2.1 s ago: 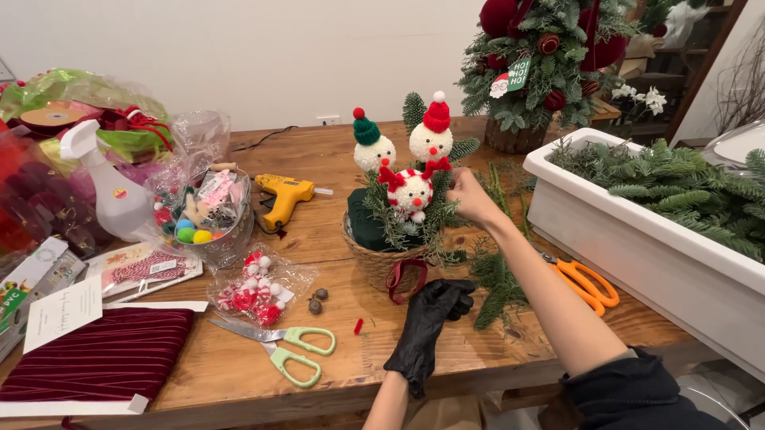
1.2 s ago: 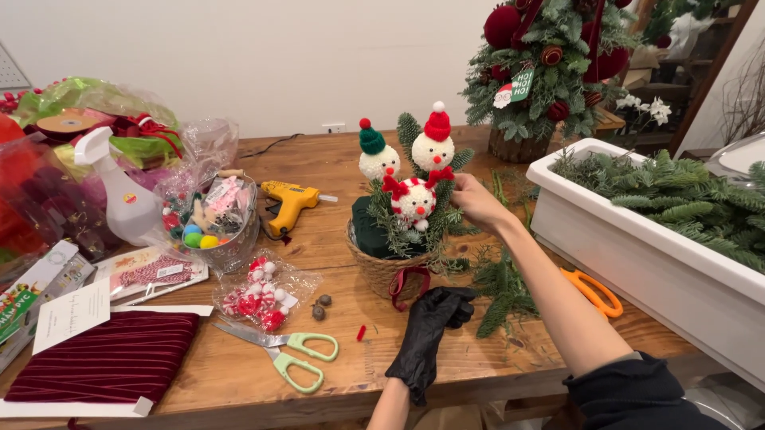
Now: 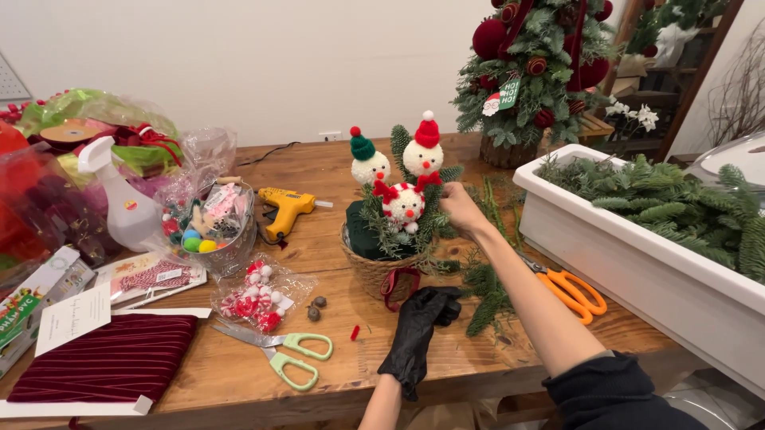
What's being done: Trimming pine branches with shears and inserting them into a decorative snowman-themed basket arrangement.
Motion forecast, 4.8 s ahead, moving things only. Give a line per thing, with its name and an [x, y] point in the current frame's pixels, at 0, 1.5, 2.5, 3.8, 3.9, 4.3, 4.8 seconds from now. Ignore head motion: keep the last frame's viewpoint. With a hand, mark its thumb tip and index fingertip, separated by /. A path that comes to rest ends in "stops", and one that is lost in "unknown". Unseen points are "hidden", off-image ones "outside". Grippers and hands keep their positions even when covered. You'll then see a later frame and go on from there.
orange-handled shears: [561, 285] [561, 285] [561, 285] [567, 287] [568, 285] [609, 272] [583, 263]
short fir sprig: [448, 176] [464, 178] stops
wispy cypress sprig: hidden [453, 198] [457, 199] [462, 202] [462, 203] [459, 204] [509, 200]
left hand: [444, 292]/[457, 290] [484, 227]/[478, 226] [457, 209]/[450, 196] [482, 211]/[473, 201] [476, 223]/[476, 211] [472, 223]/[476, 212] [524, 217]/[522, 204]
right hand: [439, 210]/[441, 209] [548, 300]/[560, 283] [553, 301]/[563, 284] [551, 297]/[563, 281] [554, 290]/[566, 274] [574, 270]/[566, 270] [537, 271]/[548, 248]

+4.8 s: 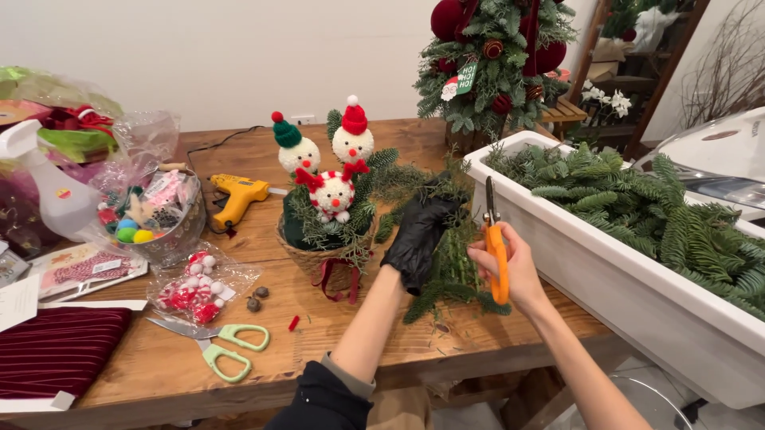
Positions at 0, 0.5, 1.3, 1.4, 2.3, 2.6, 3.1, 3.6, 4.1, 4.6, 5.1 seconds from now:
orange-handled shears: [495, 245] [496, 240] [492, 234] [492, 235] [497, 265] [493, 270] stops
wispy cypress sprig: [445, 184] [456, 180] [454, 191] [461, 183] [443, 183] [442, 185] [457, 192] [401, 120] [398, 112] [393, 111] [400, 122]
left hand: [452, 201]/[453, 187] [445, 185]/[428, 167] [433, 215]/[399, 183] [428, 201]/[421, 193] [429, 203]/[441, 197] [433, 207]/[440, 196] [446, 220]/[439, 200] [392, 321]/[401, 299] [381, 319]/[394, 306] [377, 317]/[391, 308] [376, 316]/[389, 306]
right hand: [469, 253]/[481, 231] [467, 243]/[486, 221] [466, 236]/[485, 212] [464, 239]/[485, 212] [484, 279]/[492, 256] [484, 285]/[496, 254] [460, 232]/[456, 231] [395, 180]/[405, 181] [402, 195]/[391, 182] [398, 195]/[404, 197] [394, 189]/[372, 161]

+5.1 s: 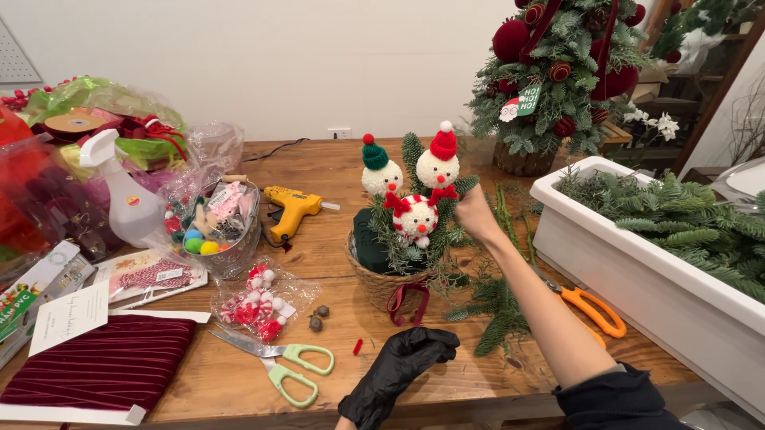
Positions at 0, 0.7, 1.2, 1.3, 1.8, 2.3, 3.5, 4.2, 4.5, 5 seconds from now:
wispy cypress sprig: [463, 141] [471, 159] [470, 155] [471, 155] [474, 156] [474, 156] [465, 162] stops
bushy grey-green cypress sprig: hidden hidden hidden hidden hidden hidden hidden [651, 191] [679, 155] [677, 138]
left hand: [440, 347]/[453, 337] [440, 340]/[452, 332] [438, 340]/[451, 334] [437, 341]/[452, 333] [437, 342]/[452, 334] [437, 340]/[452, 334] [445, 350]/[456, 341] [442, 350]/[454, 338] [442, 349]/[455, 340] [564, 273]/[559, 260]
right hand: [454, 210]/[433, 180] [453, 213]/[436, 203] [456, 217]/[468, 222] [454, 216]/[462, 225] [457, 213]/[462, 221] [454, 223]/[455, 198] [668, 241]/[651, 217] [665, 187]/[663, 189] [710, 131]/[704, 137] [720, 109]/[717, 124]

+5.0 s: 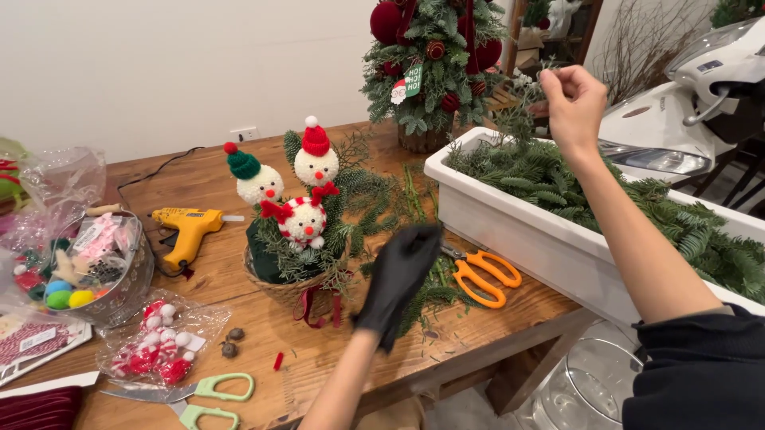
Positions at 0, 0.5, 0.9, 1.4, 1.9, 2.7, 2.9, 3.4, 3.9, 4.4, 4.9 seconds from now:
orange-handled shears: [477, 269] [477, 269] [477, 269] [470, 275] [483, 262] [463, 289] [458, 285] [444, 281] [431, 280] [456, 273] [454, 273]
bushy grey-green cypress sprig: [516, 102] [481, 157] [439, 201] [412, 213] [405, 206] [388, 201] [390, 201] [388, 202] [383, 200] stops
left hand: [441, 237]/[441, 226] [480, 151]/[472, 150] [443, 188]/[429, 187] [418, 224]/[406, 217] [408, 220]/[409, 219] [397, 212]/[390, 211] [397, 214]/[393, 215] [395, 212]/[388, 211] [395, 211]/[385, 209] [402, 226]/[392, 212] [400, 205]/[399, 213]
right hand: [541, 73]/[541, 86] [485, 173]/[486, 115] [496, 164]/[488, 157] [483, 298]/[473, 256] [475, 269]/[473, 246] [450, 267]/[443, 292] [443, 261]/[436, 290] [431, 255]/[424, 287] [416, 254]/[416, 283] [438, 269]/[439, 279] [433, 271]/[439, 277]

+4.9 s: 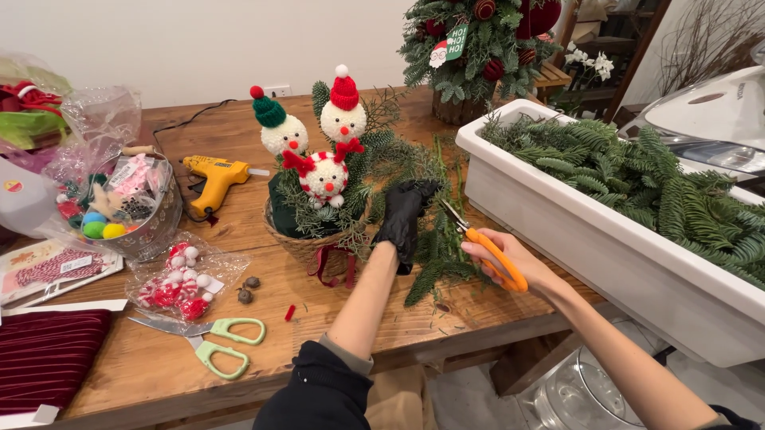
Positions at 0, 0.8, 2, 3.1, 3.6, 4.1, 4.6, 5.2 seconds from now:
orange-handled shears: [485, 248] [488, 246] [486, 244] [505, 241] stops
bushy grey-green cypress sprig: [415, 167] [414, 168] [414, 170] [382, 157] [338, 81] [426, 113] [411, 143] [409, 147]
left hand: [435, 175]/[432, 184] [435, 178]/[423, 183] [431, 185]/[423, 183] [381, 166]/[381, 131] [345, 102]/[341, 87] [411, 129]/[403, 112] [408, 148]/[401, 135] [399, 146]/[392, 135]
right hand: [462, 245]/[466, 252] [460, 262]/[479, 237] [480, 257]/[486, 228] [386, 170]/[370, 172] [398, 134]/[388, 121] [400, 149]/[399, 142] [385, 161]/[384, 156] [357, 166]/[358, 181]

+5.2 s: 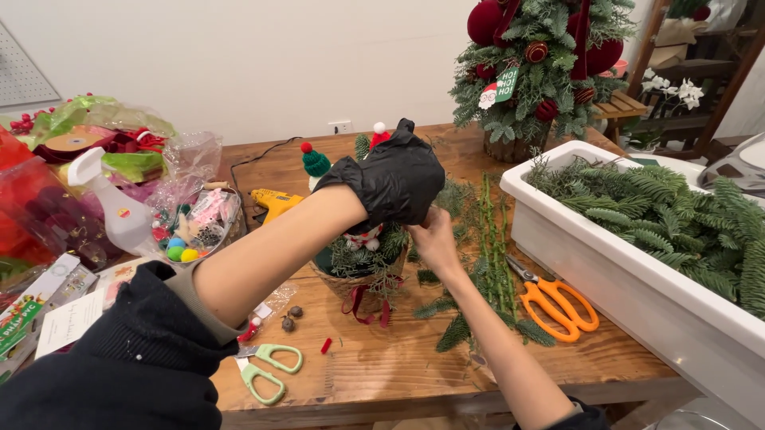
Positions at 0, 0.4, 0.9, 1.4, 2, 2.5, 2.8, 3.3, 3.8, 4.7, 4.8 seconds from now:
left hand: [440, 197]/[434, 186] [437, 190]/[431, 181] [437, 190]/[432, 182] [440, 169]/[434, 164] [468, 173]/[462, 170] [424, 170]/[417, 169] [409, 160]/[402, 159] [420, 198]/[432, 181] [408, 203]/[418, 186] [390, 196]/[394, 182] [392, 194]/[395, 181]
right hand: [400, 213]/[400, 228] [401, 214]/[410, 229] [413, 225]/[416, 235] [416, 229]/[420, 236] [418, 234]/[416, 242] [414, 232]/[418, 236] [407, 231]/[415, 234] [409, 231]/[419, 235] [406, 230]/[418, 233] [418, 230]/[423, 232] [420, 229]/[425, 231]

